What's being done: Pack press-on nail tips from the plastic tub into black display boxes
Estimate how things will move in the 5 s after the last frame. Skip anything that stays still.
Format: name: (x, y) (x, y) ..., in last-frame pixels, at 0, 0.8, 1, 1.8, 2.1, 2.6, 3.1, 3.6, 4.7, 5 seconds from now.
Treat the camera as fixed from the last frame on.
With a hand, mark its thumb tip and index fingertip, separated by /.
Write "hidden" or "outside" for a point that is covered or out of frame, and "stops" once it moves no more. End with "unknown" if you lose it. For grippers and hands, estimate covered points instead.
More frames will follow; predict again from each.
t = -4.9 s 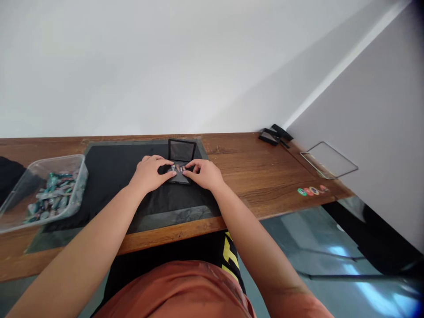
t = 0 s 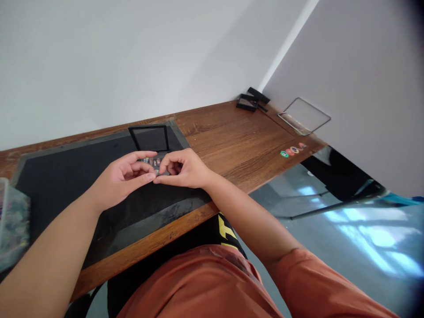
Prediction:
grey-green press-on nail tip: (156, 173) (147, 160) (145, 160) (146, 160) (146, 161) (145, 161) (145, 160) (145, 160) (145, 161) hidden
small grey press-on nail tip: hidden (154, 168) (161, 151) (163, 160) stops
left hand: (156, 174)/(157, 157) (156, 175)/(158, 157) (148, 167)/(147, 152) (146, 165)/(143, 159) (147, 165)/(143, 160) (145, 164)/(144, 160) (144, 162)/(143, 158) (145, 164)/(145, 158) (151, 165)/(148, 154) (151, 165)/(151, 159)
right hand: (154, 183)/(163, 175) (156, 172)/(152, 165) (163, 157)/(158, 150) (165, 164)/(163, 158) (164, 164)/(163, 159) (166, 162)/(163, 155) (165, 163)/(164, 158) (164, 162)/(164, 159) (166, 153)/(170, 151) (163, 163)/(164, 153)

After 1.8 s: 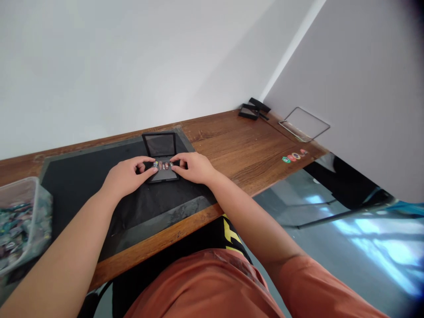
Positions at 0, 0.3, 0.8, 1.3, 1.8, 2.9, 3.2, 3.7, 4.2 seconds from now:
right hand: (173, 168)/(171, 163) (172, 168)/(171, 163) (174, 166)/(171, 160) (173, 167)/(172, 163) (173, 166)/(172, 163) (175, 158)/(178, 156) (172, 167)/(172, 158) (171, 161)/(175, 158) (166, 170)/(169, 160)

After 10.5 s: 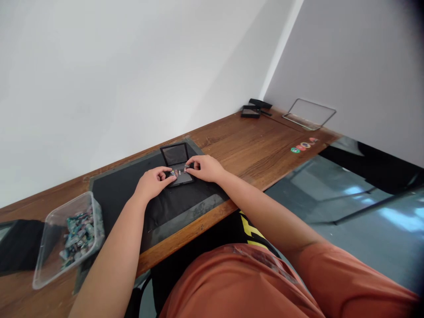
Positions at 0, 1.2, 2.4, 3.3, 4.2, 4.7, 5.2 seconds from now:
left hand: (175, 177)/(172, 172) (179, 177)/(172, 170) (176, 176)/(175, 171) (176, 174)/(174, 168) (176, 174)/(173, 167) (176, 175)/(173, 170) (168, 169)/(164, 164)
right hand: (188, 170)/(187, 167) (186, 175)/(186, 171) (185, 171)/(186, 169) (183, 173)/(184, 171) (186, 161)/(186, 167) (190, 152)/(188, 166) (190, 156)/(188, 168)

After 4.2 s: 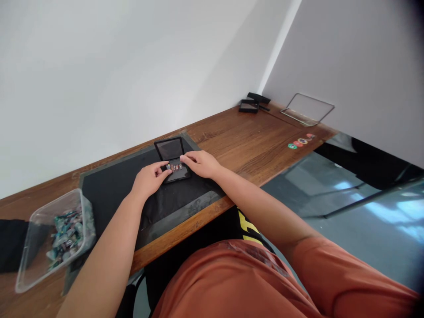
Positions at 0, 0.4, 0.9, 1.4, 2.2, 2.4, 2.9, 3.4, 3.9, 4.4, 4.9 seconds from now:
small stack of patterned nail tips: hidden hidden hidden hidden hidden hidden (159, 170) (168, 172) (170, 174) (178, 183) (180, 181)
left hand: (171, 170)/(168, 163) (170, 172)/(168, 166) (161, 165)/(157, 160) (63, 235)/(62, 223) (51, 209)/(49, 206) (102, 178)/(96, 175) (158, 165)/(151, 161) (166, 171)/(162, 163) (171, 172)/(168, 162) (178, 178)/(175, 167) (180, 180)/(174, 164)
right hand: (181, 157)/(182, 163) (185, 147)/(183, 162) (185, 151)/(183, 164) (183, 157)/(185, 165) (183, 158)/(186, 164) (183, 158)/(186, 164) (182, 166)/(183, 168) (183, 167)/(184, 169) (182, 168)/(183, 170) (181, 183)/(178, 172) (181, 187)/(176, 179)

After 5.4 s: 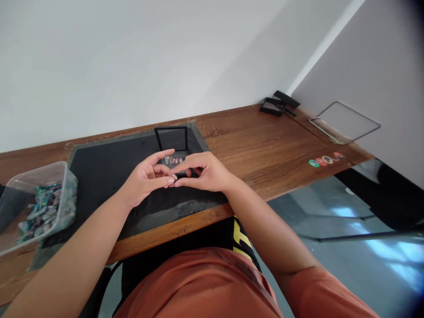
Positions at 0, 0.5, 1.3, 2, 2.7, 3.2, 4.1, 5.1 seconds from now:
left hand: (175, 180)/(175, 152) (174, 179)/(175, 152) (174, 181)/(176, 155) (175, 177)/(171, 150) (174, 180)/(176, 157) (174, 184)/(171, 177) (178, 190)/(170, 185) (178, 184)/(170, 182)
right hand: (175, 187)/(171, 175) (174, 188)/(171, 175) (175, 182)/(173, 175) (176, 180)/(174, 175) (175, 187)/(174, 179) (177, 186)/(175, 180) (177, 185)/(177, 185) (176, 182)/(175, 181)

